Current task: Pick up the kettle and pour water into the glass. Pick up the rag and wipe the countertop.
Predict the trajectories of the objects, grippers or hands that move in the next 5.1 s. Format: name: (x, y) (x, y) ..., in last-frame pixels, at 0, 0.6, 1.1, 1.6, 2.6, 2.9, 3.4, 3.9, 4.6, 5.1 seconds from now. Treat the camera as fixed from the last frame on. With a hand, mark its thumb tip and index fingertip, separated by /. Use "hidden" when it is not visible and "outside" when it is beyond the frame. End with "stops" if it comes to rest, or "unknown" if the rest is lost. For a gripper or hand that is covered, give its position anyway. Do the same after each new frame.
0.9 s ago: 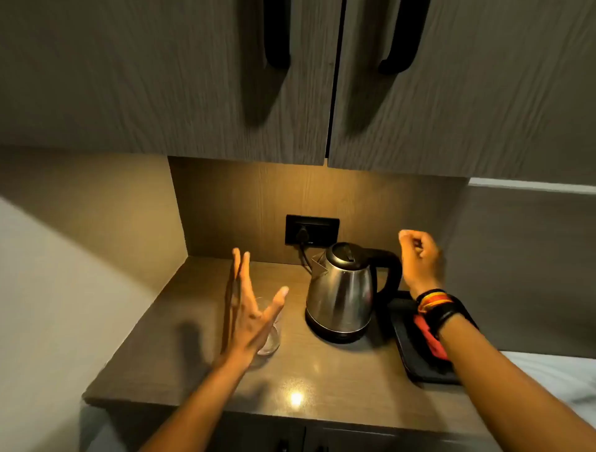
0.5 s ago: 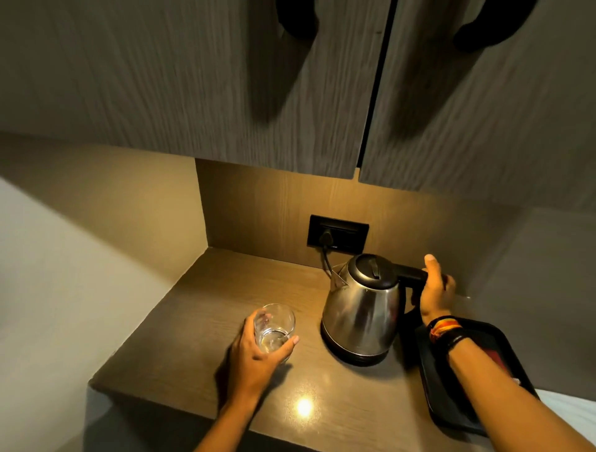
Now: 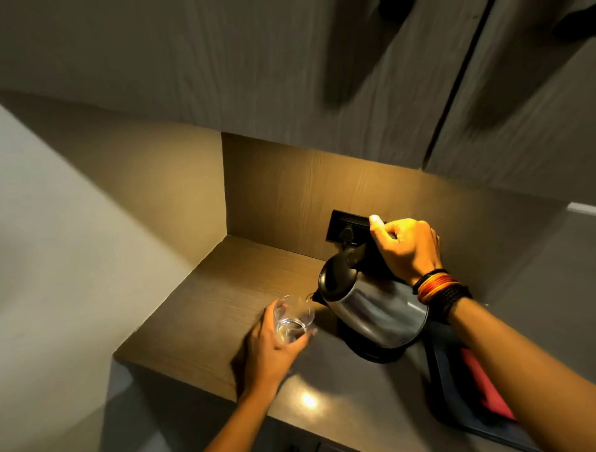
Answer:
stainless steel electric kettle: (374, 303) (352, 293) (351, 284) (357, 286) (386, 304) (392, 296) (384, 303) stops
clear drinking glass: (292, 321) (286, 321) (283, 321) (282, 321) (284, 319) (287, 319) (287, 319) (289, 318) (277, 301) (259, 272)
red rag: (486, 385) (486, 385) (486, 385) (486, 385) (486, 385) (486, 385) (486, 385) (492, 377) (511, 356) (315, 331)
left hand: (317, 331)/(281, 299) (315, 331)/(284, 299) (310, 329)/(277, 299) (309, 328)/(275, 299) (307, 326)/(271, 300) (310, 328)/(273, 302) (308, 331)/(275, 305) (314, 331)/(277, 299) (303, 315)/(272, 285) (286, 285)/(258, 255)
right hand: (373, 217)/(402, 250) (333, 211)/(367, 232) (327, 198)/(370, 220) (327, 202)/(369, 224) (438, 226)/(439, 255) (467, 246)/(456, 257) (458, 257)/(444, 271) (485, 372)/(500, 365) (507, 361)/(506, 330) (295, 336)/(306, 307)

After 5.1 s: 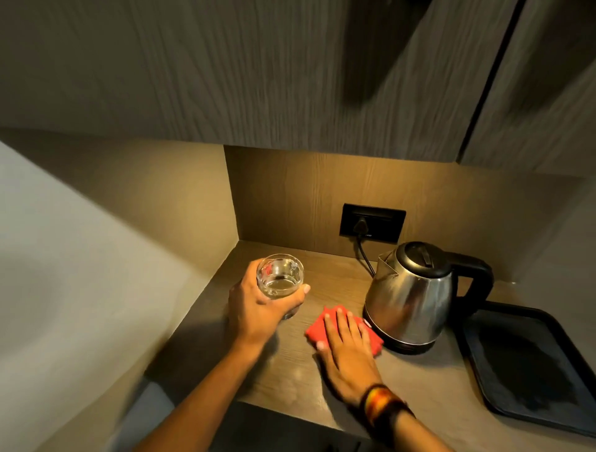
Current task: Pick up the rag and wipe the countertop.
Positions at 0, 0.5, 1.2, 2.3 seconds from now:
clear drinking glass: (280, 280) (275, 279) (267, 287) (307, 307)
red rag: (343, 332) (324, 370) (338, 316) (572, 348)
left hand: (308, 289)/(275, 261) (302, 288)/(273, 264) (296, 297)/(265, 272) (334, 319)/(298, 293)
right hand: (321, 337)/(329, 307) (310, 401)/(306, 354) (314, 316)/(343, 293) (561, 347)/(561, 316)

